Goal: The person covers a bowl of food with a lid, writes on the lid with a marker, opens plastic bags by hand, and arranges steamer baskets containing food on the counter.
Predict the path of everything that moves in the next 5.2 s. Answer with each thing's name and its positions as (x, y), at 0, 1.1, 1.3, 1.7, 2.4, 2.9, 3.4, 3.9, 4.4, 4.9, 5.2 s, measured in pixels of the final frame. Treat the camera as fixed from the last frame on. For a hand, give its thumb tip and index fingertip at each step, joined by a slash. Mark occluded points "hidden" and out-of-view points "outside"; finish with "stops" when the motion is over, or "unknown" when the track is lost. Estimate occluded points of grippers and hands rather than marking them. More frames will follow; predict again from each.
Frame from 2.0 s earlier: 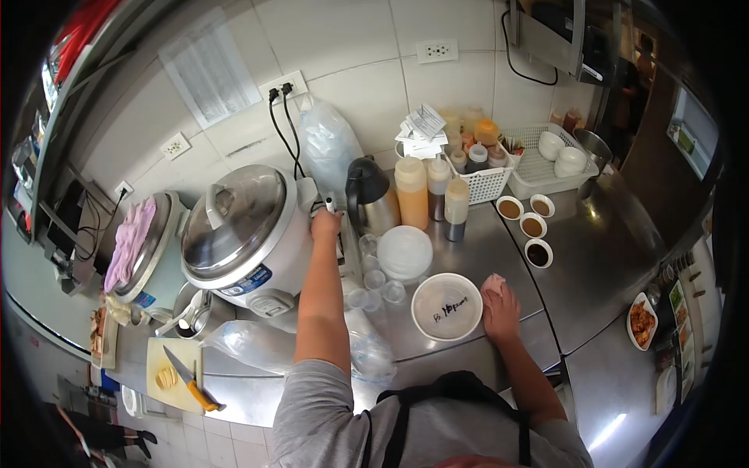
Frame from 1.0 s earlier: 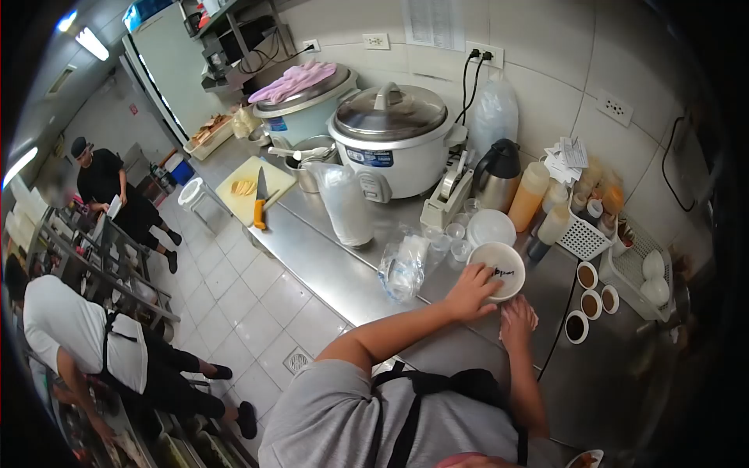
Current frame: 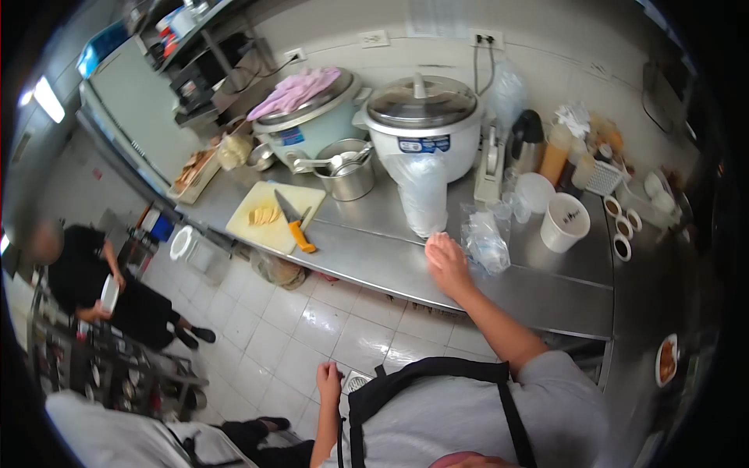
peach-pink cloth: (435, 246) (535, 234) (535, 234) (535, 234) (535, 234) (535, 234) (531, 244) stops
packet of clear plastic bags: (486, 240) (482, 238) (484, 228) (487, 225) (484, 225) (478, 231) stops
clear plastic bag: hidden hidden hidden hidden (511, 232) (496, 259) (466, 238) (480, 252) (480, 252) (455, 254) (415, 259)
left hand: (334, 362)/(336, 363) (452, 269)/(452, 264) (484, 258)/(487, 236) (481, 249)/(485, 239) (471, 248)/(475, 241) (506, 243)/(508, 236) (463, 224)/(467, 225) (478, 236)/(484, 235) (483, 236)/(490, 235) (420, 211)/(438, 220) (345, 212)/(344, 211)
right hand: (434, 267)/(433, 250) (499, 254)/(499, 253) (501, 248)/(502, 248) (500, 244)/(501, 242) (534, 221)/(533, 223) (508, 230)/(505, 226) (532, 258)/(537, 247) (501, 251)/(499, 254) (510, 238)/(508, 238) (488, 246)/(484, 244) (454, 257)/(450, 255)

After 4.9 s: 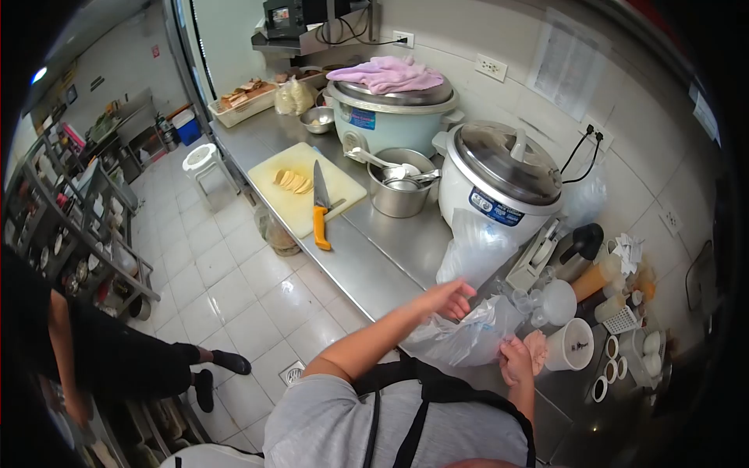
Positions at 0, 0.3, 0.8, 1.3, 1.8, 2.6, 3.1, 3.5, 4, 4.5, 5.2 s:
clear plastic bag: (468, 335) (419, 294) (367, 223) (352, 202) (402, 170) (473, 201) (463, 205) (487, 203) (480, 250) (466, 235) (477, 220)
left hand: (462, 279)/(471, 295) (381, 230)/(379, 227) (352, 166)/(351, 152) (359, 180)/(358, 175) (406, 253)/(412, 249) (448, 255)/(446, 253) (459, 238)/(464, 246) (466, 224)/(471, 230) (450, 266)/(451, 270) (435, 248)/(436, 250) (438, 288)/(436, 296)
right hand: (502, 344)/(500, 340) (465, 336)/(462, 332) (411, 303)/(409, 302) (408, 280)/(404, 283) (417, 264)/(416, 263) (470, 283)/(465, 285) (513, 263)/(505, 267) (499, 254)/(497, 260) (473, 286)/(473, 292) (530, 345)/(539, 342) (489, 334)/(492, 340)

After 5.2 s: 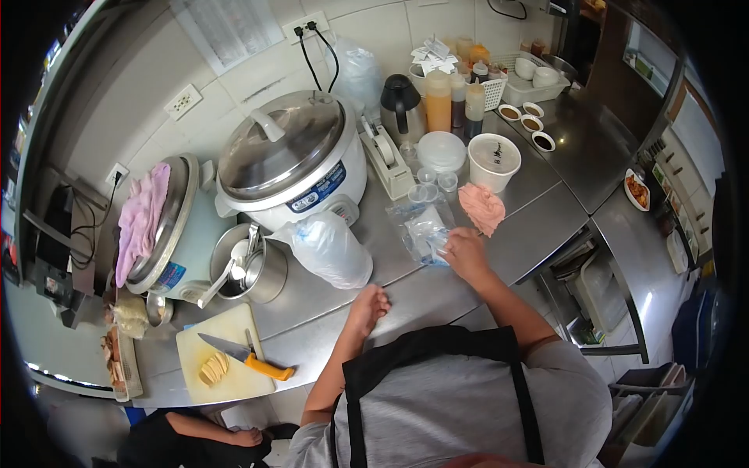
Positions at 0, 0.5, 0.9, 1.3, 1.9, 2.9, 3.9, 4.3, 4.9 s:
packet of clear plastic bags: (426, 232) (414, 237) (421, 241) (409, 246) (404, 250) stops
clear plastic bag: hidden hidden hidden hidden (384, 248) (369, 285) (335, 306) (316, 322) (316, 250)
clear plastic bag: hidden hidden hidden hidden hidden (336, 312) (306, 323) (292, 320) (289, 310)
left hand: (372, 285)/(380, 290) (420, 270)/(412, 262) (423, 276)/(419, 272) (404, 276)/(401, 277) (350, 263)/(362, 249) (362, 257)/(376, 248) (343, 278)/(355, 268) (339, 278)/(341, 271) (323, 271)/(330, 274)
right hand: (443, 252)/(451, 251) (424, 270)/(434, 263) (423, 277)/(435, 271) (434, 273)/(435, 268) (466, 231)/(474, 202) (404, 247)/(396, 249) (392, 251)/(392, 263) (366, 214)/(365, 227) (345, 232)/(341, 233)

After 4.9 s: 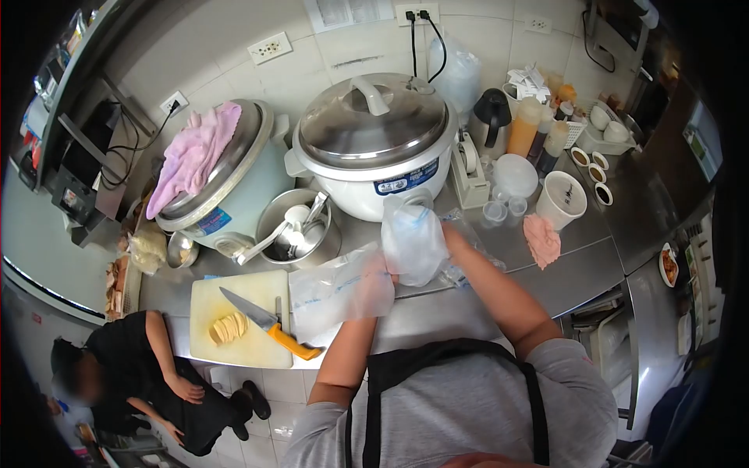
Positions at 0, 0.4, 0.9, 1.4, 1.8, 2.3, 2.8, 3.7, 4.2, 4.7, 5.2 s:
clear plastic bag: (339, 290) (351, 286) (324, 312) (399, 313) (399, 316) (393, 315) (391, 315) (397, 297) (396, 232) (393, 241) (395, 239)
left hand: (387, 260)/(392, 265) (361, 252)/(367, 255) (351, 256)/(366, 259) (418, 251)/(435, 246) (409, 259)/(431, 251) (424, 262)/(439, 254) (420, 260)/(441, 247) (417, 238)/(401, 215) (375, 228)/(401, 226) (371, 251)/(386, 243) (375, 274)/(389, 275)
right hand: (421, 227)/(415, 227) (443, 234)/(443, 237) (539, 251)/(544, 248) (434, 306)/(426, 311) (424, 308)/(420, 301) (423, 296)/(422, 290) (433, 293)/(433, 296) (458, 207)/(454, 210) (429, 235)/(423, 235) (510, 224)/(511, 220) (490, 276)/(487, 267)

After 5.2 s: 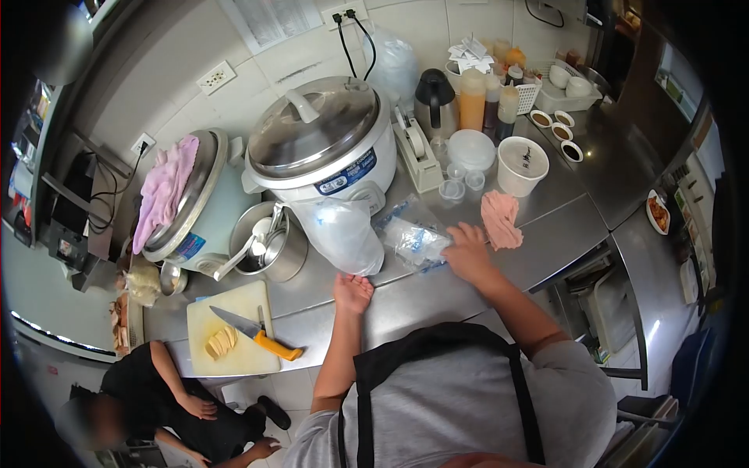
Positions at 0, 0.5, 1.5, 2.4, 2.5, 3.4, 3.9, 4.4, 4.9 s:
peach-pink cloth: (501, 220) (501, 220) (501, 220) (498, 215) (497, 215) (500, 219) (507, 221) (511, 226) (517, 225)
packet of clear plastic bags: (415, 239) (413, 242) (436, 243) (452, 254) (448, 251) (414, 243) (417, 245) (412, 231) (463, 227)
left hand: (340, 270)/(353, 270) (392, 270)/(401, 273) (413, 237)/(412, 239) (429, 245)/(421, 236) (427, 242)/(420, 233) (420, 268)/(419, 259) (420, 269)/(412, 262) (416, 249)/(410, 240) (457, 206)/(431, 197)
right hand: (451, 255)/(446, 246) (438, 262)/(437, 250) (442, 266)/(437, 251) (499, 243)/(502, 233) (501, 243)/(503, 233) (501, 244)/(505, 235) (514, 265)/(518, 243) (528, 261)/(531, 247) (665, 247)/(667, 239)

